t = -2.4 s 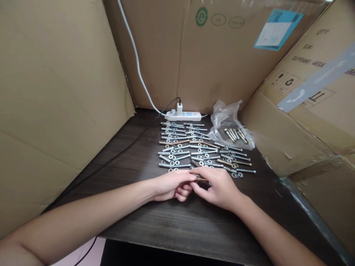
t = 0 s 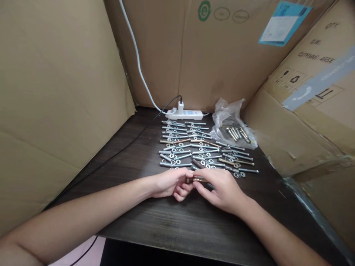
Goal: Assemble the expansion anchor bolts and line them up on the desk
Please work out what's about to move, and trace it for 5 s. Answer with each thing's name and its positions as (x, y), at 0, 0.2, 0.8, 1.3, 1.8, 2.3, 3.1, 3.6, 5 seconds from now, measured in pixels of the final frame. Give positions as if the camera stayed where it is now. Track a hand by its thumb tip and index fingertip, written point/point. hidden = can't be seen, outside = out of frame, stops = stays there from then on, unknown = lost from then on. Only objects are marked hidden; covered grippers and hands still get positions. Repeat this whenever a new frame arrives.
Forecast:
long brass expansion anchor bolt: (199, 180) (197, 180) (198, 178) (201, 179) (198, 180) (199, 178) (203, 176) (250, 173) (254, 174)
left hand: (196, 177)/(189, 184) (195, 178)/(191, 181) (196, 173)/(193, 175) (200, 176)/(193, 179) (194, 180)/(194, 182) (193, 180)/(193, 181) (199, 173)/(193, 178) (223, 175)/(222, 176) (245, 190)/(244, 188)
right hand: (197, 184)/(192, 179) (197, 185)/(191, 177) (197, 181)/(194, 174) (197, 182)/(192, 173) (196, 184)/(192, 179) (199, 181)/(195, 178) (199, 178)/(202, 177) (258, 174)/(252, 173) (258, 170)/(254, 168)

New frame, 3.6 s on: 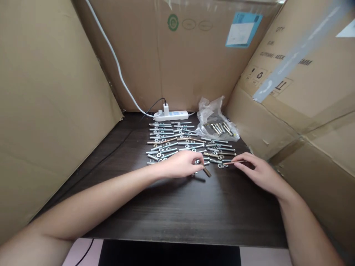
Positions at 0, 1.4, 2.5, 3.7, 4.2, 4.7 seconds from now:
short brass expansion anchor bolt: hidden hidden hidden (215, 127) (214, 127) (184, 140)
left hand: (203, 167)/(203, 168) (227, 179)/(226, 178) (202, 192)/(200, 191) (196, 211)/(194, 209) (198, 217)/(196, 211) (305, 265)/(319, 257)
right hand: (236, 163)/(232, 163) (238, 160)/(234, 159) (235, 173)/(230, 179) (215, 129)/(216, 131) (209, 131)/(212, 131) (185, 143)/(182, 141)

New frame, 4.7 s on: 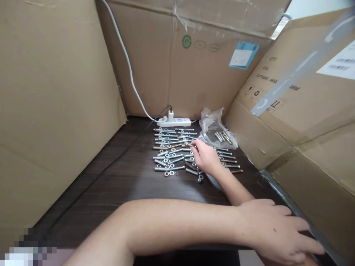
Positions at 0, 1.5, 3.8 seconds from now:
short brass expansion anchor bolt: (192, 146) (190, 150) (195, 153)
left hand: (310, 261)/(320, 253) outside unknown
right hand: (193, 149)/(190, 147) (190, 152)/(187, 152) (196, 156)/(193, 155)

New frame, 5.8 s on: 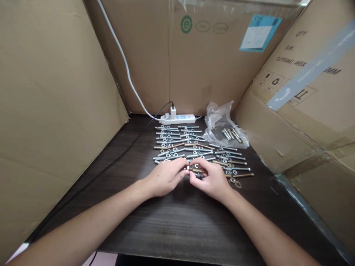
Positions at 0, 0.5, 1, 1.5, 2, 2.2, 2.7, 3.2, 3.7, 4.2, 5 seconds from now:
left hand: (187, 172)/(187, 172) (184, 166)/(183, 171) (186, 174)/(190, 171) (186, 172)/(182, 179) (185, 174)/(189, 171) (186, 174)/(189, 171) (185, 165)/(184, 175) (185, 165)/(185, 176) (186, 167)/(187, 175) (186, 167)/(189, 176) (186, 170)/(185, 177)
right hand: (192, 174)/(190, 167) (190, 176)/(188, 171) (193, 175)/(190, 168) (190, 178)/(188, 174) (193, 175)/(190, 169) (192, 175)/(190, 169) (192, 174)/(190, 169) (189, 175)/(183, 168) (188, 175)/(183, 168) (186, 178)/(183, 172) (191, 175)/(185, 172)

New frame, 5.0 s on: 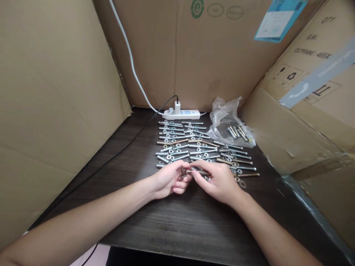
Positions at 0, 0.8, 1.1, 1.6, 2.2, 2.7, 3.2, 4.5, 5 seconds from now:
short brass expansion anchor bolt: (194, 172) (192, 172) (196, 172) (194, 170) (161, 135) (144, 128) (140, 124) (139, 123) (138, 122)
left hand: (190, 166)/(188, 174) (189, 162)/(190, 174) (196, 166)/(193, 175) (193, 171)/(187, 176) (156, 135)/(154, 138) (139, 128)/(140, 129) (137, 126)/(139, 125) (135, 127)/(140, 125) (146, 135)/(146, 140)
right hand: (195, 172)/(189, 168) (203, 175)/(188, 169) (203, 174)/(192, 170) (195, 174)/(194, 171) (196, 151)/(195, 152) (160, 126)/(162, 128) (148, 127)/(153, 125) (229, 142)/(227, 147) (240, 139)/(235, 141)

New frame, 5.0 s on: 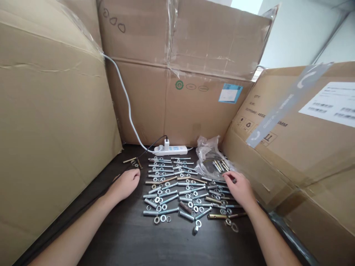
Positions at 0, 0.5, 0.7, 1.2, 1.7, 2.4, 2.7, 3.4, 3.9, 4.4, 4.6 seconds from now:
silver expansion anchor bolt: (216, 166) (216, 166) (217, 164) (201, 170) (181, 199) (182, 206) (182, 207) (181, 212) (182, 209) stops
left hand: (137, 175)/(137, 180) (145, 178)/(143, 184) (145, 177)/(144, 184) (155, 184)/(160, 183) (170, 203)/(174, 199) (173, 210)/(179, 204) (175, 210)/(177, 204) (174, 206)/(169, 218) (172, 212)/(177, 210) (175, 213)/(177, 209) (176, 209)/(175, 213)
right hand: (227, 176)/(223, 177) (222, 169)/(222, 171) (218, 168)/(219, 170) (203, 175)/(205, 176) (185, 204)/(183, 201) (180, 211)/(176, 202) (180, 210)/(176, 204) (177, 217)/(175, 212) (180, 214)/(177, 207) stops

